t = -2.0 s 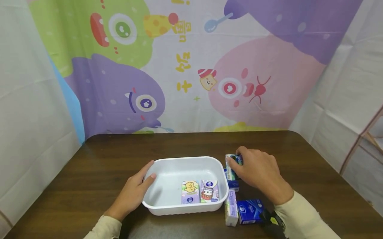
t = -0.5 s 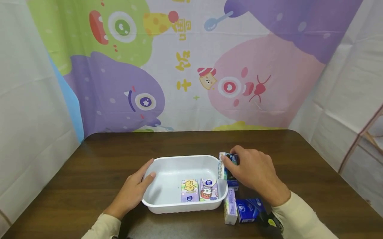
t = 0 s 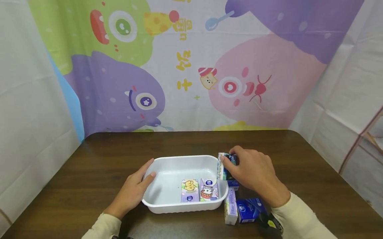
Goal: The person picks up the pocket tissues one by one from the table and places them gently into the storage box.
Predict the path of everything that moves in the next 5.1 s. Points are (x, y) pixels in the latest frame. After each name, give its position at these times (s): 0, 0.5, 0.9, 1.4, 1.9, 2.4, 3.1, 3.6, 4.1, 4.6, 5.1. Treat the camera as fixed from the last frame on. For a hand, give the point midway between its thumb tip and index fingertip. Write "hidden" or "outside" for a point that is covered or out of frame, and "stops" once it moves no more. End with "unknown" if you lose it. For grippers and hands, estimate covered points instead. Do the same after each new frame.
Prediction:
dark floral pocket tissue pack: (228, 166) (226, 166) (225, 167) (222, 170) (219, 173) (216, 178) (212, 183) stops
right hand: (223, 156) (221, 155) (220, 156) (217, 158) (214, 160) (210, 165) (206, 171) (205, 172) (206, 172) (208, 172) (209, 171)

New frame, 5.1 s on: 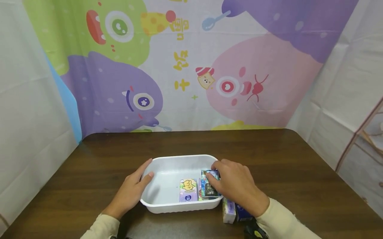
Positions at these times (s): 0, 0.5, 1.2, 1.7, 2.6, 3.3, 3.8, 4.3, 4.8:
right hand: (207, 171) (208, 171) (210, 173) (211, 171) (214, 168) (215, 168) (215, 167) (217, 167) (219, 166)

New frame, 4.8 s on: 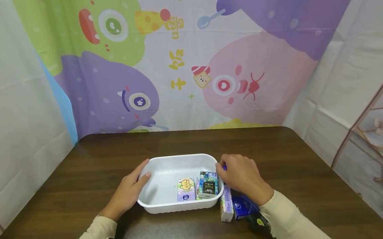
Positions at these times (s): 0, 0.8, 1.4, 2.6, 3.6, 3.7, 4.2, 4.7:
right hand: (217, 164) (220, 163) (223, 164) (218, 167) (221, 172) (222, 173) (223, 173) (225, 170)

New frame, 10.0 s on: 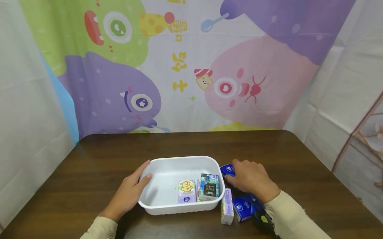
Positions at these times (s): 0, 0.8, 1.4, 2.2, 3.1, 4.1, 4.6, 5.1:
blue pocket tissue pack: (230, 172) (229, 171) (229, 170) (229, 169) (228, 165) (228, 162) stops
right hand: (226, 171) (227, 169) (226, 168) (226, 168) (226, 165) (227, 161) stops

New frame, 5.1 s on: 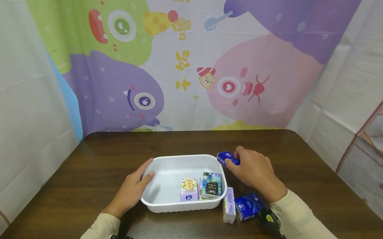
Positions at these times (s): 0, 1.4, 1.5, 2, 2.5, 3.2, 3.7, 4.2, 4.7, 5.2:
blue pocket tissue pack: (228, 159) (220, 160) (219, 161) (212, 162) (202, 164) (191, 173) (190, 178) (188, 183) (187, 185) (187, 187)
right hand: (228, 159) (219, 160) (219, 160) (211, 161) (202, 163) (191, 173) (188, 177) (186, 183) (181, 186) (183, 186)

